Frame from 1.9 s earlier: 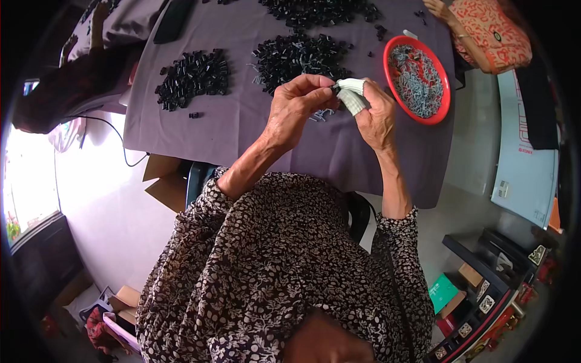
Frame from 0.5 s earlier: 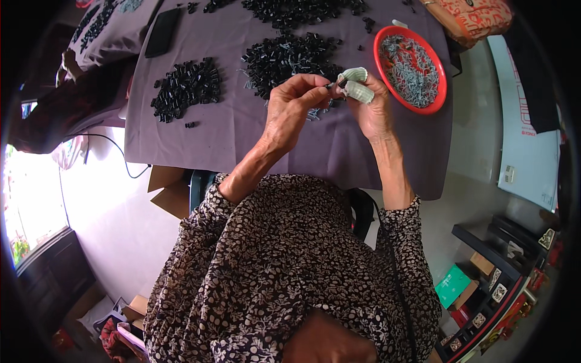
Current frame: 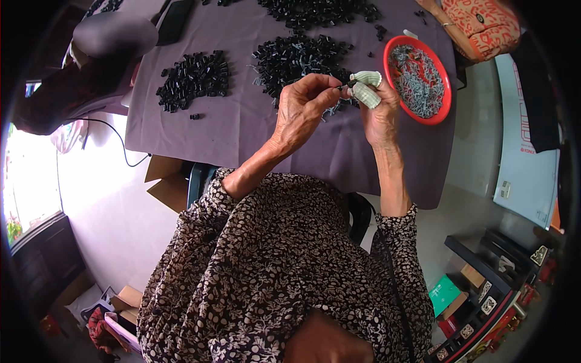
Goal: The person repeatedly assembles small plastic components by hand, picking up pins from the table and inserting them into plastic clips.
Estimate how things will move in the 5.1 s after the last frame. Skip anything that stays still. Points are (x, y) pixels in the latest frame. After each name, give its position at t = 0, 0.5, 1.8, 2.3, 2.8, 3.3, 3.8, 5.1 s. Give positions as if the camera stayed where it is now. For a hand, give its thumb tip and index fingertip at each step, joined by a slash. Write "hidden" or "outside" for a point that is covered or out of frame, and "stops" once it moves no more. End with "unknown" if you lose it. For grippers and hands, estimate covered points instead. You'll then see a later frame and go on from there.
small black plastic clip: (351, 83) (352, 85) (334, 95) hidden hidden hidden hidden hidden
left hand: (335, 91)/(339, 86) (336, 92)/(340, 87) (324, 91)/(328, 94) (323, 121)/(324, 125) (325, 132)/(326, 133) (329, 134)/(329, 135) (325, 141)/(326, 144) (267, 108)/(265, 100)
right hand: (361, 89)/(356, 80) (361, 89)/(356, 82) (343, 103)/(341, 92) (332, 129)/(332, 124) (321, 135)/(336, 133) (338, 133)/(342, 135) (330, 142)/(337, 141) (363, 105)/(361, 99)

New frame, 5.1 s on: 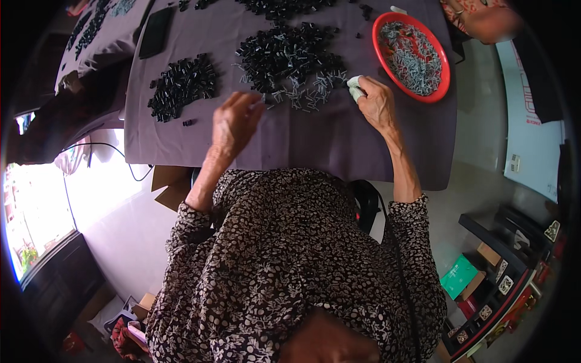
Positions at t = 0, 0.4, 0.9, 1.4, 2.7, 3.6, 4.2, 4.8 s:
small black plastic clip: hidden hidden hidden (330, 107) (323, 93) (321, 114) (312, 100) (313, 92)
small grey pin: hidden hidden hidden hidden (329, 93) (327, 112) (317, 97) (317, 90)
left hand: (258, 104)/(255, 96) (301, 113)/(302, 103) (322, 113)/(322, 105) (326, 109)/(328, 105) (318, 95)/(323, 90) (318, 118)/(322, 113) (308, 103)/(312, 99) (309, 94)/(313, 92)
right hand: (358, 89)/(355, 83) (339, 85)/(339, 87) (344, 96)/(342, 92) (339, 110)/(337, 103) (338, 95)/(334, 80) (346, 98)/(344, 89) (349, 69)/(349, 65) (345, 66)/(345, 60)

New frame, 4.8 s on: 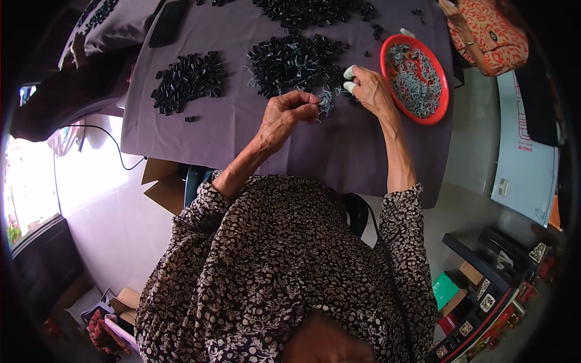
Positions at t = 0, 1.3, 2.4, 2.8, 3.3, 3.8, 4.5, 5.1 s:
small black plastic clip: (319, 104) (335, 90) (336, 91) (335, 90) (326, 93) (324, 102) hidden hidden
small grey pin: (322, 103) (339, 88) hidden hidden hidden hidden hidden hidden
small black plastic clip: hidden (343, 87) (342, 87) (339, 86) (331, 92) (336, 102) hidden hidden
left hand: (315, 105)/(318, 104) (329, 90)/(333, 87) (331, 93)/(334, 89) (331, 94)/(333, 88) (322, 92)/(326, 92) (328, 99)/(330, 101) (323, 125)/(327, 129) (318, 147)/(320, 148)
right hand: (350, 82)/(351, 76) (351, 93)/(347, 80) (350, 91)/(345, 81) (347, 91)/(344, 82) (341, 101)/(339, 88) (336, 102)/(342, 101) (333, 122)/(335, 124) (329, 140)/(332, 141)

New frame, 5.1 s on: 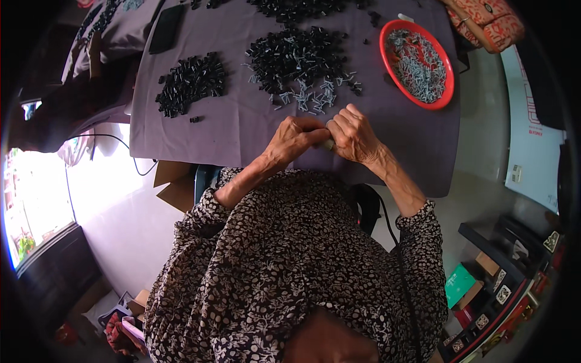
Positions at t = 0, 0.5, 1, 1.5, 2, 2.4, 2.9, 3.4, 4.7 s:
small black plastic clip: hidden hidden hidden (325, 95) (324, 94) (327, 96) (325, 103) (322, 100) (339, 79)
small grey pin: hidden hidden hidden hidden (341, 81) (331, 92) (329, 96) (327, 99) (345, 77)
left hand: (323, 137)/(326, 139) (232, 102)/(229, 94) (319, 110)/(319, 100) (318, 91)/(326, 92) (317, 89)/(324, 83) (320, 94)/(326, 87) (321, 103)/(325, 100) (318, 100)/(321, 99) (334, 79)/(339, 78)
right hand: (335, 131)/(337, 131) (361, 97)/(364, 93) (352, 109)/(355, 103) (364, 71)/(360, 67) (351, 85)/(349, 78) (338, 97)/(333, 82) (333, 105)/(331, 94) (348, 82)/(345, 74) (379, 70)/(358, 71)

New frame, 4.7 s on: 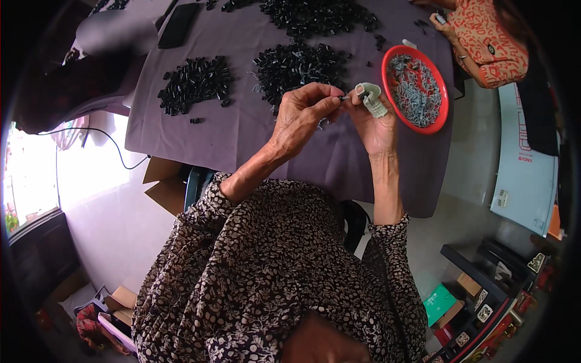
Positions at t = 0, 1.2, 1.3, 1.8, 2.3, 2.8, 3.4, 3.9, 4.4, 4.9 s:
small black plastic clip: (341, 98) (344, 101) (345, 101) (339, 103) (335, 100) (330, 99) (330, 110) hidden hidden hidden
small black plastic clip: (362, 95) (353, 101) (352, 101) (342, 104) (337, 99) (333, 100) (332, 112) hidden hidden hidden
left hand: (336, 98)/(341, 97) (339, 101)/(343, 99) (339, 102)/(342, 100) (332, 106)/(336, 101) (332, 105)/(335, 104) (324, 98)/(328, 101) (324, 106)/(328, 106) (322, 110)/(323, 112) (322, 123)/(324, 124) (325, 138)/(326, 139)
right hand: (380, 93)/(359, 92) (358, 101)/(354, 91) (358, 103)/(354, 93) (350, 102)/(348, 94) (342, 99)/(339, 95) (337, 109)/(338, 92) (333, 115)/(334, 104) (325, 117)/(335, 113) (329, 126)/(334, 123) (332, 139)/(338, 139)

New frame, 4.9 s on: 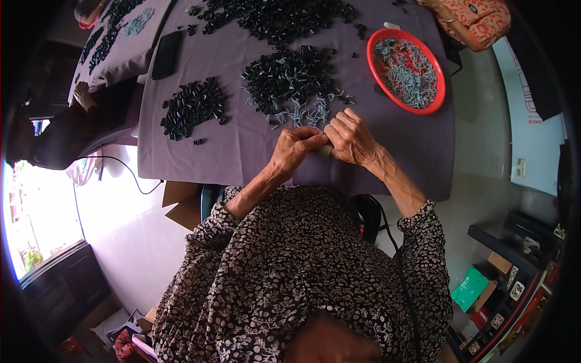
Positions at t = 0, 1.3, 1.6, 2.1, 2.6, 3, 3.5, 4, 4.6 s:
small black plastic clip: hidden hidden (323, 123) (318, 110) (317, 112) (310, 107) (310, 105) (315, 105) (319, 109)
left hand: (323, 137)/(325, 138) (314, 114)/(316, 114) (318, 120)/(319, 120) (312, 109)/(313, 105) (310, 109)/(311, 105) (306, 108)/(309, 103) (306, 106)/(308, 102) (312, 107)/(314, 103) (316, 112)/(318, 106)
right hand: (332, 136)/(338, 136) (340, 112)/(340, 107) (341, 116)/(336, 108) (328, 111)/(322, 103) (328, 113)/(322, 105) (355, 91)/(350, 84) (359, 95)/(357, 89) (352, 98)/(351, 92) (331, 111)/(322, 94)

